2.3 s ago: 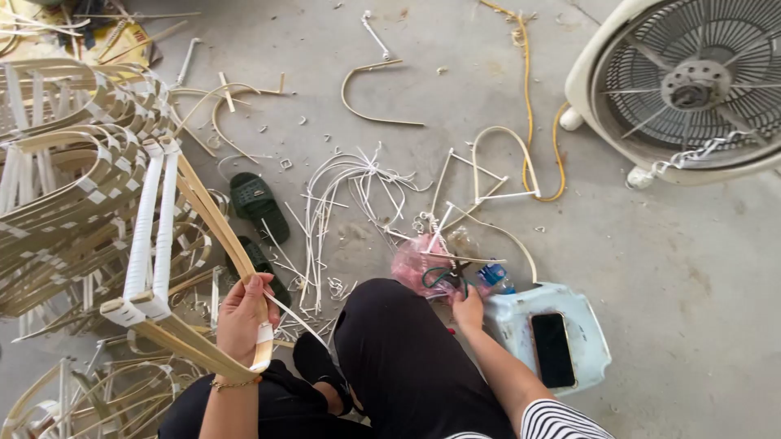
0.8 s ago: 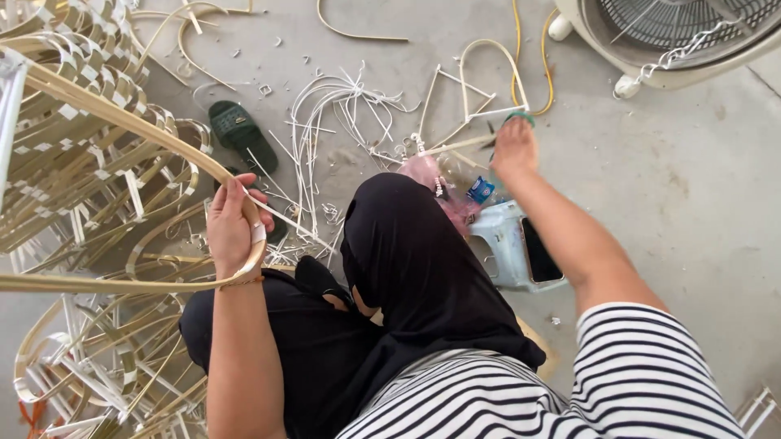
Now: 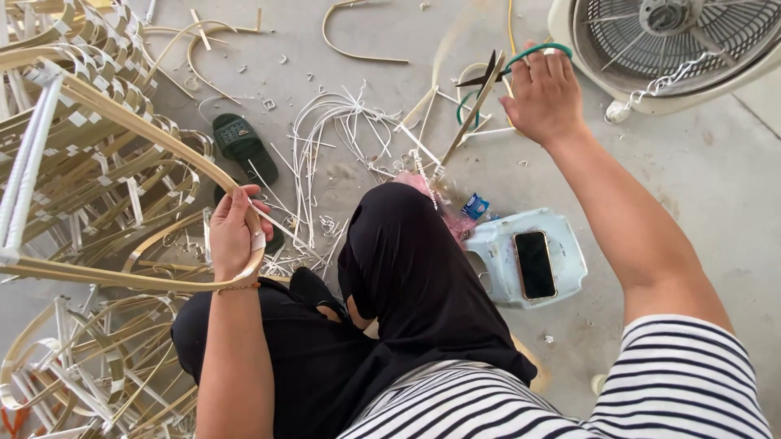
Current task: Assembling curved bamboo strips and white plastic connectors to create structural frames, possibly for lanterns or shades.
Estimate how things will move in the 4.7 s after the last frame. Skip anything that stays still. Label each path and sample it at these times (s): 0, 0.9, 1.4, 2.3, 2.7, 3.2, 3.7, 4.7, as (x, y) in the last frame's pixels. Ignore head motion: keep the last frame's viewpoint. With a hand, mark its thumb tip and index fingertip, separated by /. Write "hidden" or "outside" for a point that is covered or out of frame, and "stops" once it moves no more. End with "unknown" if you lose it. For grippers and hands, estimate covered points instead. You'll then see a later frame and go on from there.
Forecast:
U-shaped bamboo frame with double white crossbar: (128, 189) (159, 175) (162, 201) (193, 179) (272, 115) (379, 182) (360, 244) (336, 269)
green-handled scissors: (494, 79) (445, 137) (386, 209) (389, 161) hidden hidden hidden hidden
partial bamboo frame with single white crossbar: (470, 110) hidden hidden hidden (443, 173) stops
left hand: (235, 191)/(255, 189) (251, 184)/(270, 186) (261, 188)/(292, 193) (276, 178)/(302, 179) (276, 183)/(282, 172) (327, 246)/(308, 225) (294, 217)/(265, 189) (278, 216)/(279, 195)
right hand: (501, 104)/(520, 67) (433, 174)/(464, 114) (381, 222)/(388, 187) (367, 177)/(393, 160) (429, 206)/(433, 203) (423, 165)/(428, 146) (407, 211)/(395, 203) (391, 327)/(370, 288)

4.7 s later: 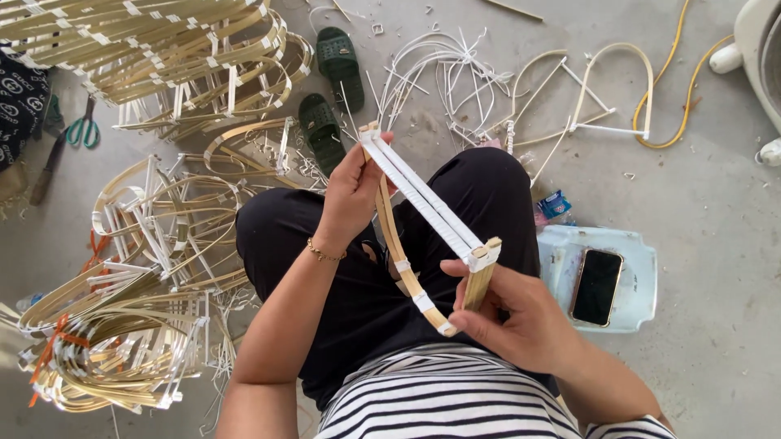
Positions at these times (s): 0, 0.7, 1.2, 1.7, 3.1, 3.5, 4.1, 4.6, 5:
U-shaped bamboo frame with double white crossbar: (421, 238) (473, 260) (444, 279) (409, 261) (490, 165) (484, 159) (430, 168) (452, 177) (457, 187)
left hand: (383, 159)/(391, 138) (466, 204)/(485, 178) (492, 193)/(499, 192) (479, 195)/(483, 206) (434, 229)/(437, 177) (425, 220)/(425, 170) (410, 192)/(412, 181) (424, 191)/(429, 170) (425, 187)/(433, 178)
right hand: (457, 321)/(449, 273) (509, 218)/(504, 215) (462, 223)/(452, 228) (490, 191)/(507, 148) (529, 203)/(513, 179) (537, 212)/(522, 186) (484, 284)/(492, 250) (500, 295)/(519, 268) (495, 292)/(514, 267)

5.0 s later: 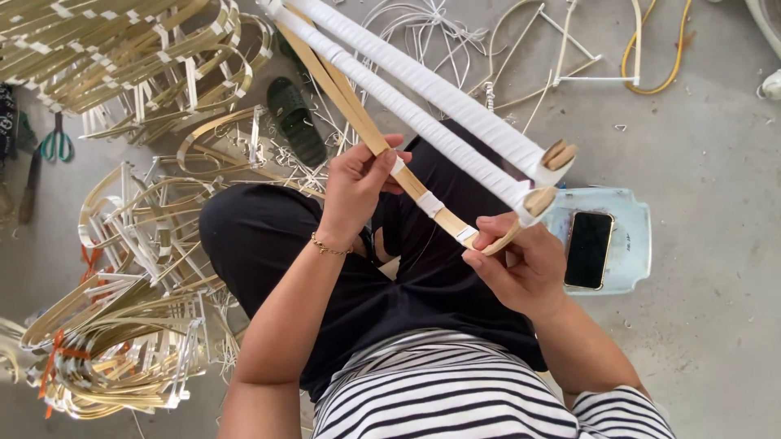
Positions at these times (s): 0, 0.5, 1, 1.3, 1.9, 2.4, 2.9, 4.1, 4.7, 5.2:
U-shaped bamboo frame with double white crossbar: (421, 146) (385, 140) (527, 125) (543, 129) (72, 233) (106, 285) hidden hidden hidden hidden
left hand: (390, 151)/(399, 140) (381, 159)/(391, 153) (408, 198)/(402, 161) (415, 209)/(410, 170) (97, 244)/(94, 231) (111, 290)/(121, 281) (198, 173)/(208, 165) (254, 176)/(238, 186) (238, 176)/(224, 183) (269, 159)/(272, 160)
right hand: (470, 252)/(486, 224) (463, 236)/(471, 208) (522, 173)/(520, 139) (521, 172)/(512, 153) (525, 157)/(521, 126) (503, 183)/(503, 150) (518, 162)/(521, 132) (473, 218)/(477, 218) (464, 196)/(462, 197) (519, 148)/(515, 138)

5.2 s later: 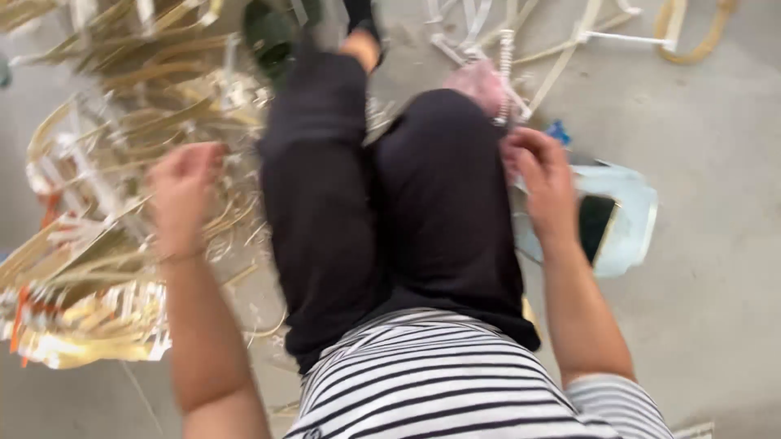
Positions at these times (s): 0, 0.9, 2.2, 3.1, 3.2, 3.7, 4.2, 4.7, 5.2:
long flat bamboo strip: (257, 124) (280, 124) (476, 288) (366, 299) (348, 297) (333, 302) (421, 196) (389, 165) (370, 153)
left hand: (211, 151)/(218, 147) (325, 148)/(328, 137) (321, 264)/(340, 241) (298, 238)/(331, 236) (295, 238)/(331, 234) (271, 264)/(312, 278) (363, 271)/(383, 197) (403, 230)/(414, 221) (410, 224)/(417, 220)
right hand: (521, 152)/(519, 135) (523, 158)/(561, 127) (541, 236)/(508, 233) (406, 381)/(393, 370) (399, 385)/(384, 358) (392, 367)/(386, 353) (429, 290)/(428, 286) (418, 257)/(408, 248) (413, 242)/(404, 237)

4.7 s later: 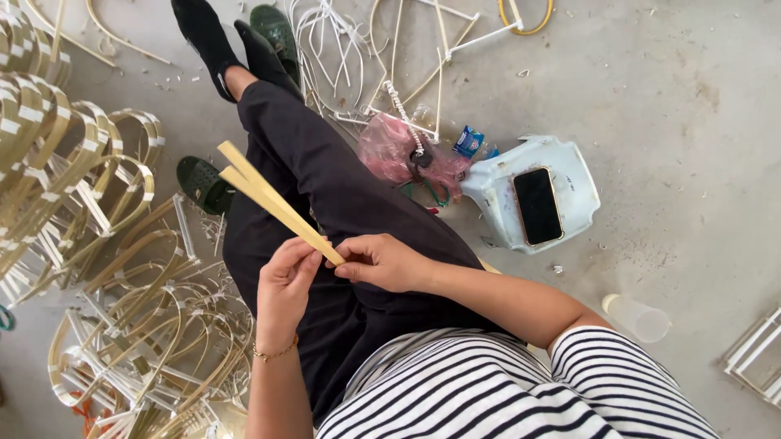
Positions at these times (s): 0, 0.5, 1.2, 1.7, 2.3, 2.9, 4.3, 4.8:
long flat bamboo strip: (281, 207) (263, 206) hidden hidden hidden hidden hidden hidden
partial bamboo frame with single white crossbar: (433, 122) (433, 122) (433, 122) (434, 99) (453, 6) (422, 54) (274, 248) (336, 198)
short curved bamboo strip: hidden hidden hidden hidden (433, 69) (417, 164) (332, 153) (332, 153)
left hand: (317, 254)/(324, 242) (324, 247)/(328, 241) (262, 222)/(231, 208) (260, 227)/(227, 216) (254, 231)/(223, 223) (222, 136)/(152, 101) (236, 228)/(211, 200) (269, 230)/(249, 207)
right hand: (339, 270)/(332, 268) (334, 260)/(329, 261) (424, 141)/(424, 136) (414, 124)/(415, 122) (458, 53)/(446, 53) (480, 122)/(452, 131) (388, 226)/(393, 180) (406, 175)/(394, 182)

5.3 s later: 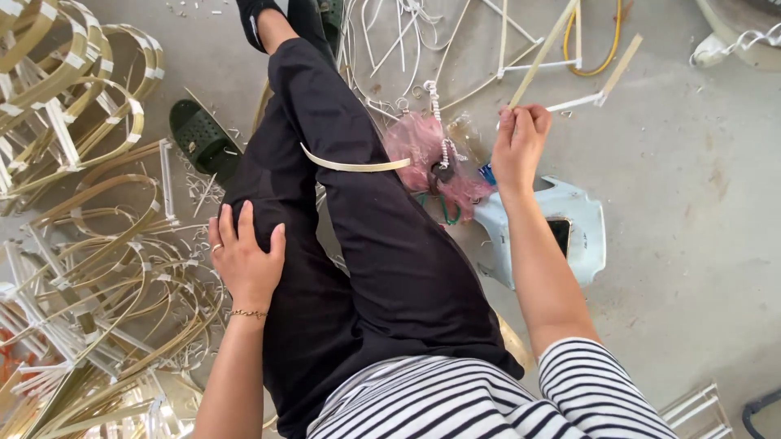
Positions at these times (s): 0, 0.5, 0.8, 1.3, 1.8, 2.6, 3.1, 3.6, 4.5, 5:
partial bamboo frame with single white crossbar: (561, 100) (555, 79) (552, 82) (531, 94) stops
stick wrapped in coiled white strip: (438, 122) (438, 122) (438, 122) (438, 122) (447, 116) (415, 131) (399, 200) (316, 229) (349, 222) (383, 173)
left hand: (280, 228)/(246, 205) (280, 219)/(253, 198) (280, 217)/(254, 195) (281, 216)/(254, 196) (281, 216)/(254, 196) (419, 231)/(376, 167) (323, 265)/(331, 255) (277, 270)/(284, 259) (219, 265)/(236, 260) (97, 274)/(125, 278)
right hand: (506, 111)/(504, 116) (504, 93)/(507, 98) (505, 88)/(508, 96) (467, 104)/(473, 97) (445, 109)/(453, 110) (432, 95)/(429, 92) (541, 32)/(526, 29) (453, 114)/(456, 69) (453, 141)/(450, 151) (470, 126)/(470, 141)

